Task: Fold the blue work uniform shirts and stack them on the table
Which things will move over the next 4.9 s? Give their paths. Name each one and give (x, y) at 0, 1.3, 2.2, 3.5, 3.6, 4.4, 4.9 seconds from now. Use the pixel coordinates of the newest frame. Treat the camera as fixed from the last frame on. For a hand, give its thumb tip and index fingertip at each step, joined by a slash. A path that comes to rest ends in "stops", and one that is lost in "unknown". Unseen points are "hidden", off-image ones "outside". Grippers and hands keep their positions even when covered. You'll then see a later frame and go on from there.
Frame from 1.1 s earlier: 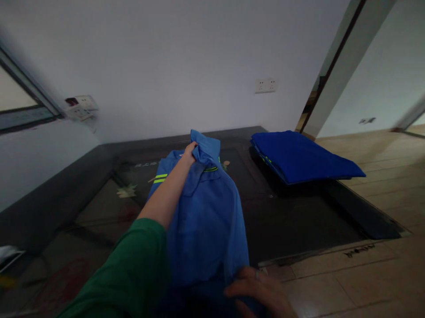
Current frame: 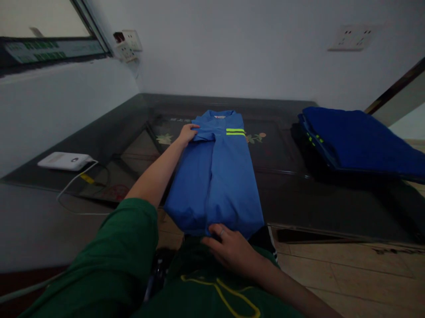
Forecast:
light blue work shirt with reflective stripes: (216, 175) (216, 162) (216, 155) (214, 163) stops
right hand: (214, 252)/(201, 241) (273, 171)/(269, 177) (235, 117)/(235, 117) (215, 139)/(216, 140) (214, 140)/(215, 141) (214, 141)/(215, 141) (217, 139)/(214, 133)

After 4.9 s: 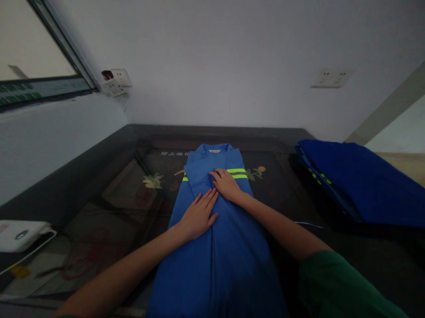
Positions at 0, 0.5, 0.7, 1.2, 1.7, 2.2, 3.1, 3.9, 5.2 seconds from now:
light blue work shirt with reflective stripes: (215, 225) (215, 225) (215, 225) (215, 225) (215, 225) (216, 225) (218, 246) (216, 235) (213, 244)
left hand: (217, 214)/(219, 194) (217, 215)/(220, 196) (214, 214)/(222, 196) (214, 215)/(223, 197) (213, 216)/(222, 198) (209, 199)/(217, 192) outside outside outside
right hand: (214, 181)/(210, 173) (215, 176)/(214, 164) (222, 167)/(225, 159) (228, 163)/(234, 157) (228, 158)/(235, 153) (215, 178)/(214, 179) (212, 182)/(214, 180) (210, 183)/(211, 180) outside

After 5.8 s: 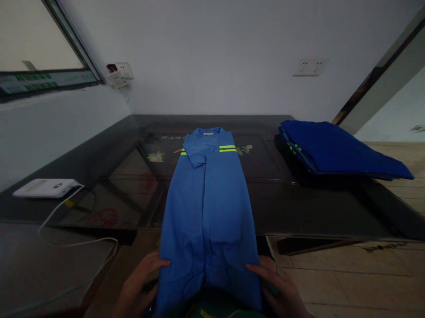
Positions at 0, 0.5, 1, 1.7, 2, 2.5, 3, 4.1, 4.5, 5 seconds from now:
light blue work shirt with reflective stripes: (208, 203) (214, 208) (232, 211) (211, 168) (211, 166) (212, 166) (213, 161) stops
left hand: (161, 276)/(166, 265) (149, 250)/(162, 242) unknown
right hand: (260, 277)/(246, 267) (286, 271)/(275, 257) (362, 224)/(331, 207) (231, 142)/(229, 139) (233, 144)/(230, 141) (232, 143)/(231, 137) (217, 149)/(216, 144) (225, 151)/(225, 146) (222, 180)/(217, 168) (228, 182)/(222, 170)

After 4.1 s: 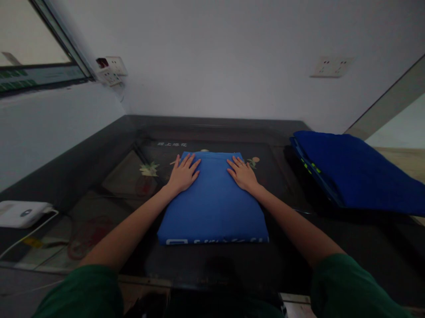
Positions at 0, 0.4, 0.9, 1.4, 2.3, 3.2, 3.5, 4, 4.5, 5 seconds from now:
left hand: (200, 172)/(202, 161) (214, 216)/(220, 198) (214, 221)/(218, 202) (203, 240)/(209, 214) (170, 236)/(167, 241) (163, 237)/(161, 234) (164, 235)/(161, 223) (197, 226)/(204, 209) (189, 224)/(192, 205) (184, 166)/(184, 169)
right hand: (228, 168)/(228, 160) (224, 209)/(218, 193) (231, 214)/(225, 197) (238, 232)/(229, 211) (264, 239)/(261, 224) (266, 234)/(263, 226) (266, 237)/(257, 227) (233, 229)/(229, 209) (239, 232)/(234, 211) (267, 228)/(267, 210)

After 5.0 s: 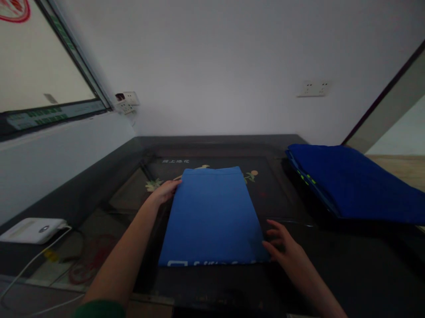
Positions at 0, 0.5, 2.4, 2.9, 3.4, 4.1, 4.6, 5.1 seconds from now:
light blue work shirt with reflective stripes: (213, 215) (209, 214) (359, 187) (349, 182) (347, 182) (362, 186) stops
left hand: (186, 182)/(186, 184) (190, 173)/(190, 172) (305, 155)/(289, 146) (306, 152)/(297, 138) (299, 155)/(290, 142) (326, 158)/(333, 151) (367, 189)/(365, 178) (374, 223)/(380, 208)
right hand: (265, 240)/(266, 223) (253, 242)/(246, 224) (406, 169)/(403, 176) (364, 147)/(362, 141) (362, 154)/(363, 157) (341, 153)/(339, 150) (329, 154)/(325, 151) (338, 143)/(335, 138)

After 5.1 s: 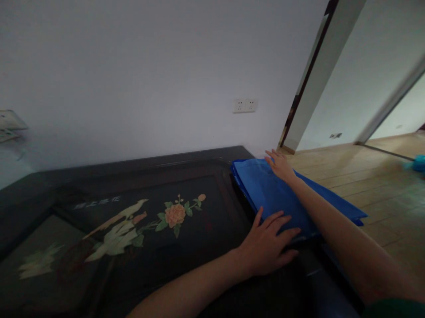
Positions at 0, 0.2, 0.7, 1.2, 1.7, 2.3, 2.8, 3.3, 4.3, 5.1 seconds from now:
left hand: (298, 253)/(300, 230) (222, 254)/(234, 247) (139, 289)/(138, 303) (149, 299)/(151, 305) stops
right hand: (266, 158)/(264, 152) (257, 171)/(250, 166) (158, 276)/(160, 282) (154, 301)/(157, 305) (153, 305)/(157, 309) stops

